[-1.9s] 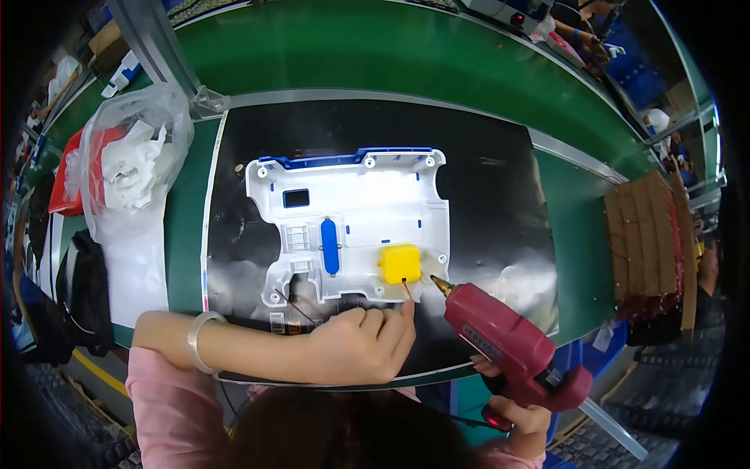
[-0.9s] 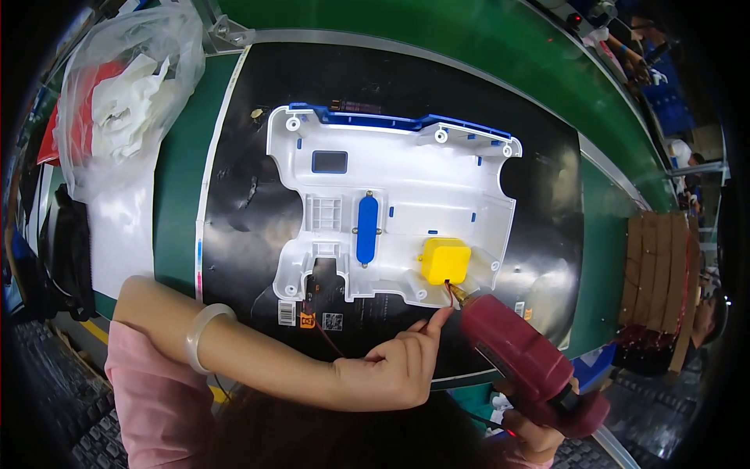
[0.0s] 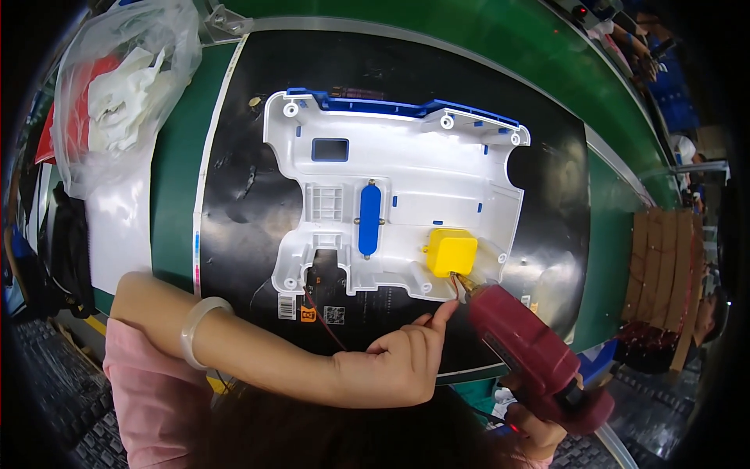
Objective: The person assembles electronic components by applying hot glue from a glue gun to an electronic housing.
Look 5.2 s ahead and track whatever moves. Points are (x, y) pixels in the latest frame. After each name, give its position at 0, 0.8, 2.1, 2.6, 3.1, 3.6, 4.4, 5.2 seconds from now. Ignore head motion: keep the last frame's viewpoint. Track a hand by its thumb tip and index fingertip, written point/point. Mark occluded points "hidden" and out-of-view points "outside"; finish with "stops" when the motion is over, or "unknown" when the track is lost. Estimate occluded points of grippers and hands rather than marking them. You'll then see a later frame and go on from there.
pink hot glue gun: (534, 352) (518, 361) (518, 357) (520, 357) (528, 353) (580, 336) hidden (437, 6)
white and blue housing with yellow box: (394, 197) (394, 197) (394, 197) (394, 197) (394, 197) (394, 197) (412, 201) (507, 416)
left hand: (419, 315)/(440, 302) (408, 300)/(424, 271) (421, 271)/(429, 248) (407, 259)/(421, 234) (398, 270)/(430, 233) (446, 371)/(465, 348) unknown
right hand: (517, 416)/(541, 367) (496, 418)/(508, 381) (495, 413)/(511, 375) (493, 414)/(507, 374) (498, 416)/(509, 378) (563, 404)/(549, 364) (482, 153)/(494, 150) (500, 437)/(498, 440)

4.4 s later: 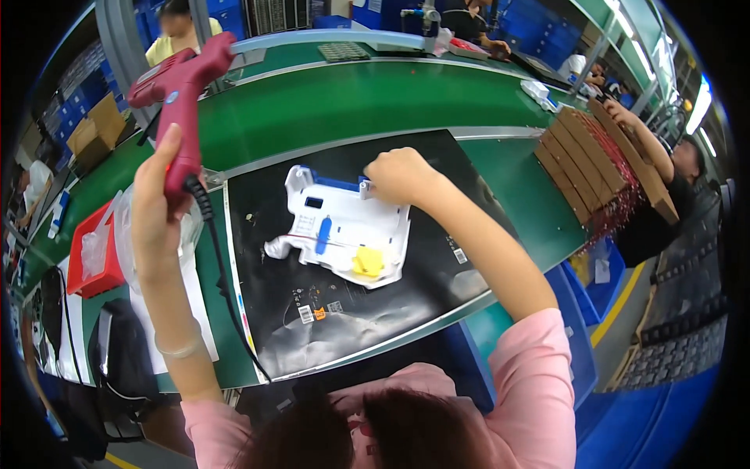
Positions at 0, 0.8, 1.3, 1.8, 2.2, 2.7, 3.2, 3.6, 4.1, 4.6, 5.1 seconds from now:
pink hot glue gun: (178, 89) (315, 130) (356, 136) (384, 149) (374, 171) (393, 176) (380, 190) (379, 190) stops
white and blue housing with yellow box: (349, 229) (565, 372) (554, 376) (570, 355) hidden hidden hidden hidden hidden hidden hidden
left hand: (170, 127)/(188, 151) (288, 155)/(286, 173) (325, 153)/(322, 170) (373, 183)/(363, 204) (400, 238)/(393, 235) (371, 284)/(352, 284) (374, 290)/(352, 294) (375, 292)/(354, 294) unknown
right hand: (377, 189)/(384, 184) (574, 392)/(574, 397) (561, 393)/(560, 403) (535, 317)/(532, 318) (375, 200)/(344, 200) (406, 206)/(378, 200) (400, 220)/(374, 213) (400, 222)/(374, 213) (396, 229)/(371, 219) stops

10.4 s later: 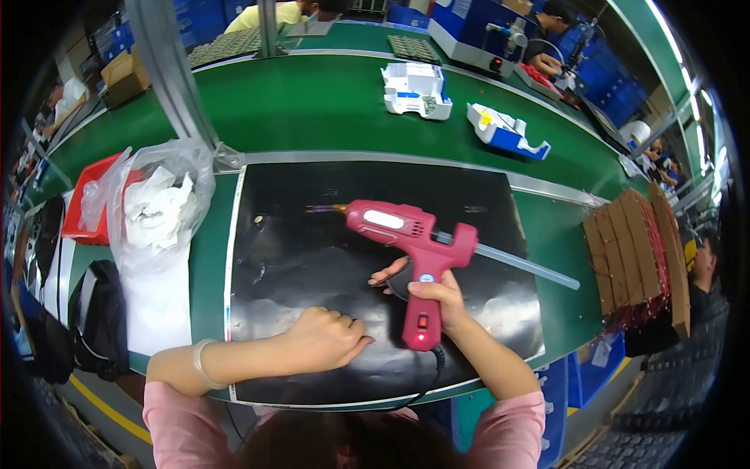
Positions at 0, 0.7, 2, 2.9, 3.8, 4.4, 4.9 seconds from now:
pink hot glue gun: (420, 239) (554, 204) (575, 204) (568, 208) (561, 221) (491, 376) (480, 377)
white and blue housing with yellow box: (505, 131) (505, 131) (454, 123) (374, 215) (373, 280) (361, 279) (359, 280)
left hand: (367, 341)/(345, 337) (386, 319)/(374, 297) (412, 132)/(423, 112) (358, 268)/(367, 254) (391, 351)/(394, 339) (389, 366)/(391, 348) (388, 369)/(388, 347)
right hand: (415, 289)/(393, 263) (549, 252)/(530, 212) (572, 255)/(554, 215) (559, 249)/(541, 209) (545, 271)/(525, 226) (484, 432)/(481, 399) (484, 428)/(478, 392)

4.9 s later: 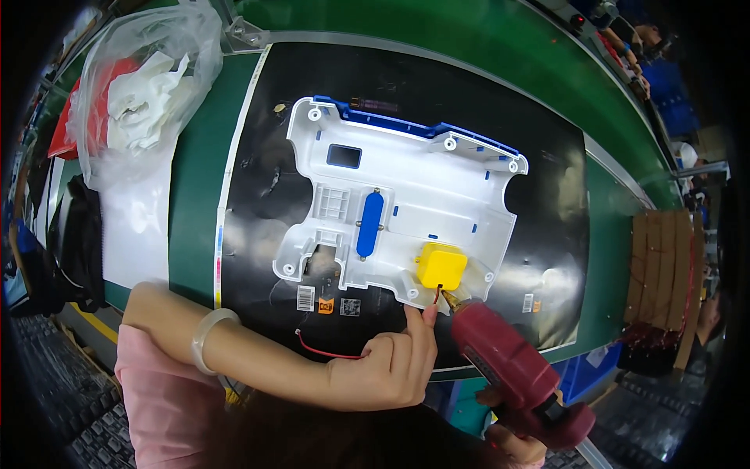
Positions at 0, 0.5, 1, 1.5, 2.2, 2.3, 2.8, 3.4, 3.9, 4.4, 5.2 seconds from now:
pink hot glue gun: (514, 367) (518, 364) (518, 364) (518, 365) (504, 370) (504, 374) (499, 370) (505, 369) (508, 367) (508, 365) (584, 340)
left hand: (411, 334)/(419, 307) (410, 326)/(421, 310) (410, 324)/(423, 309) (414, 329)/(423, 313) (408, 287)/(427, 276) (423, 291)/(425, 281) (421, 293)/(419, 283) (417, 291)/(417, 280) (415, 283)/(415, 275) (412, 287)/(408, 281) (404, 197)/(399, 195)
right hand: (501, 429)/(507, 384) (498, 426)/(506, 389) (500, 420)/(506, 392) (497, 420)/(516, 385) (485, 433)/(490, 403) (474, 425)/(499, 379) (476, 428)/(501, 377) (479, 434)/(508, 380) (480, 434)/(497, 388) (470, 425)/(494, 382) (572, 408)/(556, 374)

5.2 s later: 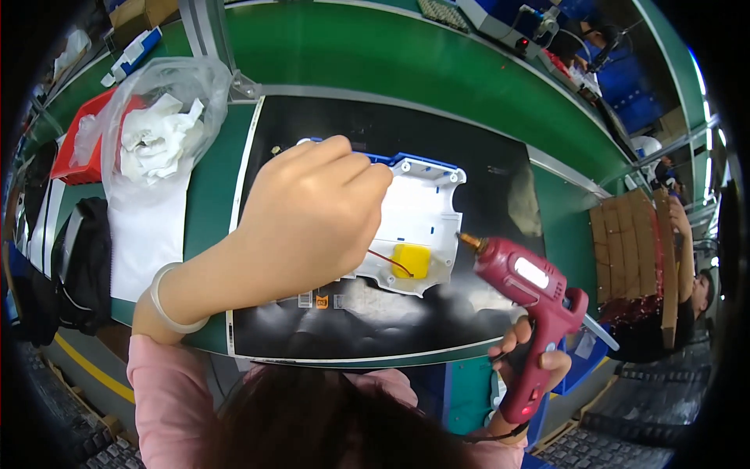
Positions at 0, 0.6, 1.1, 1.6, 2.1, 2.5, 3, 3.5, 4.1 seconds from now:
pink hot glue gun: (539, 299) (439, 93) outside (154, 4) (174, 10) (209, 7) (398, 147) (381, 170) (361, 159)
white and blue housing with yellow box: (393, 223) (393, 223) (405, 236) (516, 387) (452, 339) (469, 348) hidden hidden hidden
left hand: (372, 199)/(369, 197) (468, 209)/(445, 229) (117, 35)/(149, 8) unknown
right hand: (548, 359)/(522, 331) (451, 114)/(381, 108) (467, 244)/(478, 237) (510, 409)/(509, 417) (451, 362)/(453, 370) (473, 364)/(465, 377) (417, 226)/(361, 188) (395, 203)/(366, 199) (373, 195)/(348, 192)

